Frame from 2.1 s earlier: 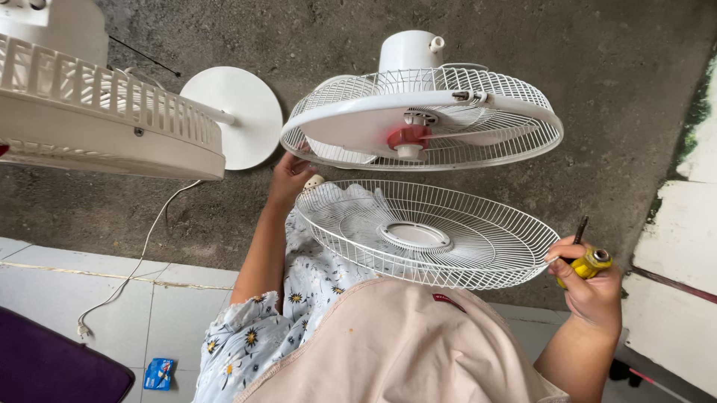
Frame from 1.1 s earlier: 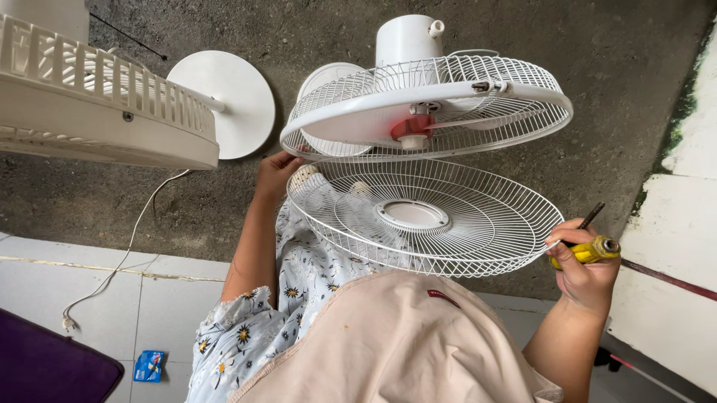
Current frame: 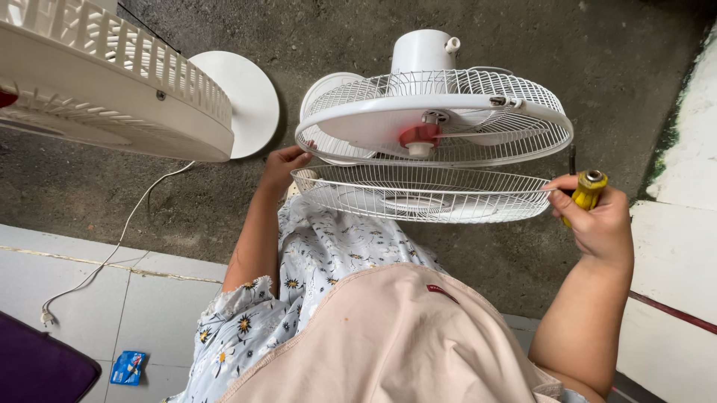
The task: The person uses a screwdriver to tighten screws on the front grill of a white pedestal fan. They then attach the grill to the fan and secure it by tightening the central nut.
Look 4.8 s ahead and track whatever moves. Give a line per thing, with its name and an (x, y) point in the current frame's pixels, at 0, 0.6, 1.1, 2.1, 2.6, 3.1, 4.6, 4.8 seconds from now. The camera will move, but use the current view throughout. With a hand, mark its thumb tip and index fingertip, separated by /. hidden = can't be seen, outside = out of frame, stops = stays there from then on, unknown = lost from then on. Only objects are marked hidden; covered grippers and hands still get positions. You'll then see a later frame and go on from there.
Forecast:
white wire front grill: (420, 197) (420, 219) (418, 211) (418, 213) (418, 212) (418, 208) stops
yellow-handled screwdriver: (586, 190) (565, 240) (574, 239) (586, 233) (584, 233) (578, 225) (583, 224) (571, 222)
right hand: (552, 193)/(551, 191) (529, 239)/(533, 235) (531, 234)/(539, 232) (546, 233)/(548, 230) (542, 229)/(546, 226) (538, 224)/(543, 222) (544, 223)/(547, 217) (532, 221)/(535, 217)

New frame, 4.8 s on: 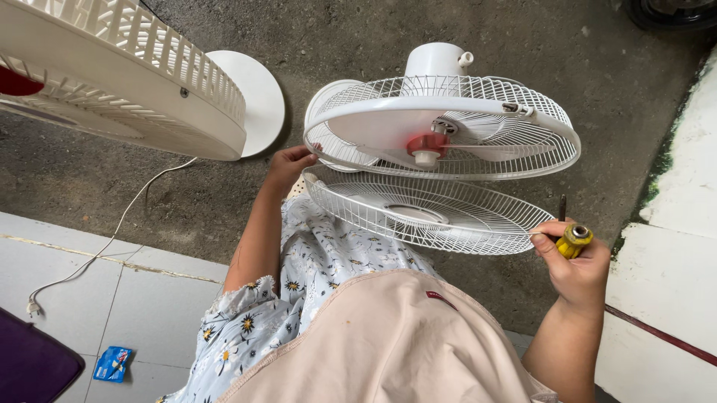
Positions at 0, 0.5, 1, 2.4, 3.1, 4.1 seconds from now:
white wire front grill: (423, 213) (434, 234) (460, 267) (420, 221) (421, 222) (415, 216)
yellow-handled screwdriver: (572, 237) (594, 266) (648, 343) (597, 244) (597, 243) (595, 236)
white pedestal fan with red hub: (429, 140) (428, 139) (424, 147) stops
left hand: (314, 157)/(317, 147) (333, 171)/(331, 155) (376, 174)/(375, 167) (336, 166)/(361, 172) (333, 164)/(363, 168) (329, 162)/(362, 168)
right hand: (535, 235)/(538, 230) (554, 262)/(557, 260) (610, 331)/(610, 328) (565, 240)/(565, 238) (564, 239)/(565, 236) (562, 233)/(561, 231)

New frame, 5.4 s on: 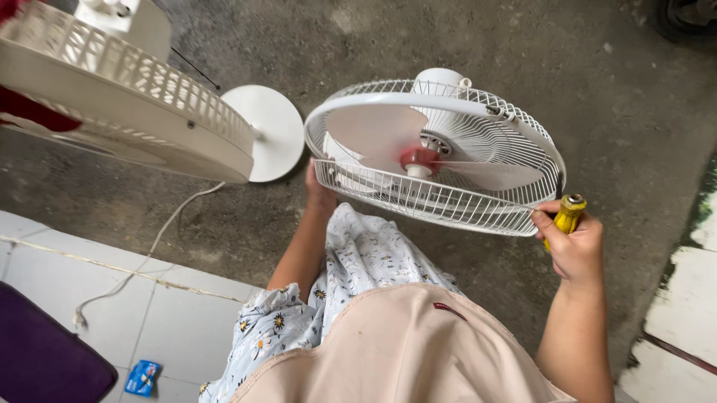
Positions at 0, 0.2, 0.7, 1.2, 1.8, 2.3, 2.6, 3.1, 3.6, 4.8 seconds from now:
white wire front grill: (423, 201) (422, 207) (445, 222) (456, 229) (474, 240) (482, 236) (489, 241) (492, 252) (429, 235) (357, 200)
yellow-handled screwdriver: (567, 213) (561, 218) (593, 251) (597, 266) (595, 277) (598, 278) (605, 286) (607, 285) (523, 239) (466, 227)
white pedestal fan with red hub: (422, 157) (418, 151) (430, 146) (431, 141) (423, 140) (424, 137) (422, 135) (428, 132) stops
left hand: (309, 161)/(327, 154) (305, 160)/(327, 150) (313, 122)/(315, 109) (316, 116)/(315, 100) (308, 109)/(306, 110) (312, 103)/(306, 107) (308, 105)/(301, 90) (368, 85)/(385, 60) (464, 165)/(487, 130) (392, 221)/(391, 212)
right hand: (535, 216)/(538, 210) (530, 222)/(534, 219) (558, 248)/(560, 246) (562, 256)/(563, 258) (562, 267)/(564, 266) (563, 265)/(568, 267) (569, 274)/(573, 274) (572, 277)/(578, 274) (500, 245)/(507, 238) (449, 232)/(444, 226)

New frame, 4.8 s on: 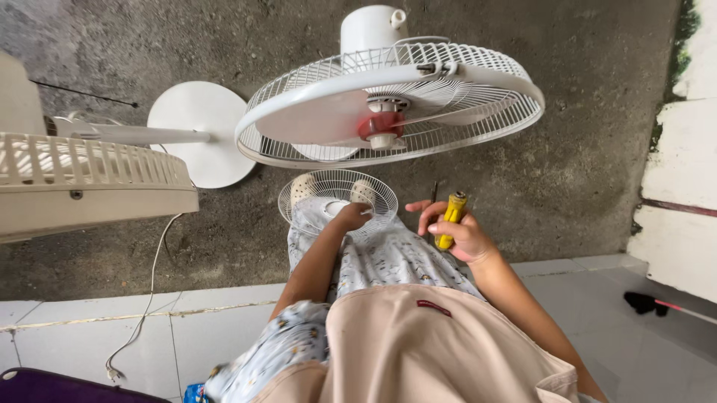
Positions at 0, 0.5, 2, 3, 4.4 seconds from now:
yellow-handled screwdriver: (450, 218) (416, 220) (410, 217) (490, 107) (512, 104)
white pedestal fan with red hub: (382, 123) (382, 123) (382, 123) (377, 126) (393, 108)
left hand: (379, 213)/(376, 203) (363, 196)/(377, 194) (361, 197)/(372, 192) (405, 89)/(409, 50) (418, 110)/(422, 84)
right hand: (434, 228)/(426, 224) (409, 236)/(403, 233) (411, 234)/(424, 215) (473, 118)/(498, 90) (477, 85)/(484, 67)

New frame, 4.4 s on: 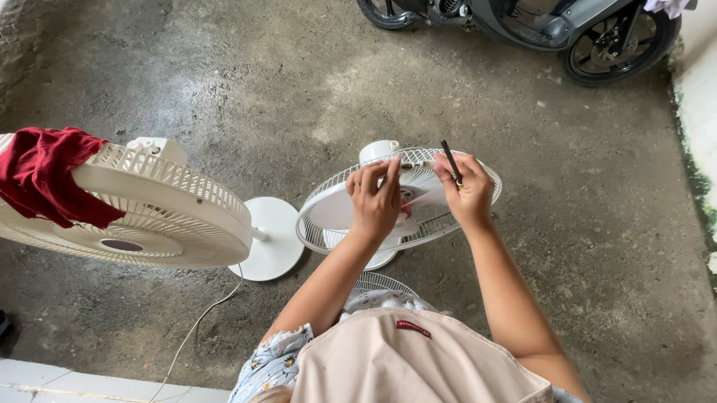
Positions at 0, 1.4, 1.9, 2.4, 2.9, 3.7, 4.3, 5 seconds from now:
yellow-handled screwdriver: (457, 177) (470, 187) (483, 193) (491, 191) (510, 227) (498, 203) (489, 172) (477, 181)
left hand: (398, 174)/(397, 156) (410, 161)/(408, 150) (408, 158)/(407, 146) (403, 159)/(397, 147) (399, 145)/(393, 136) (404, 155)/(397, 142) (408, 162)/(411, 143) (408, 161)/(408, 150)
right hand: (435, 166)/(436, 155) (453, 170)/(459, 162) (474, 177)/(479, 174) (477, 180)/(482, 175) (492, 215)/(499, 205) (491, 201)/(496, 191) (469, 173)/(462, 161) (460, 177)/(451, 165)

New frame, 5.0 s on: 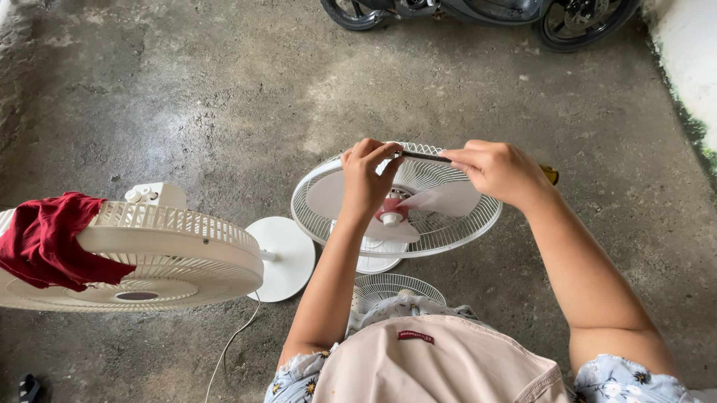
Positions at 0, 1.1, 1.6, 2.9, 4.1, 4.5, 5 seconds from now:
yellow-handled screwdriver: (476, 165) (454, 169) (458, 166) (440, 168) (429, 168) (435, 168) (429, 166)
left hand: (402, 159)/(400, 148) (397, 161)/(398, 151) (401, 160)/(399, 150) (391, 160)/(390, 154) stops
right hand: (458, 164)/(446, 155) (444, 170)/(448, 172) (431, 169)/(432, 153) (412, 166)/(410, 150) (407, 163)/(403, 152) stops

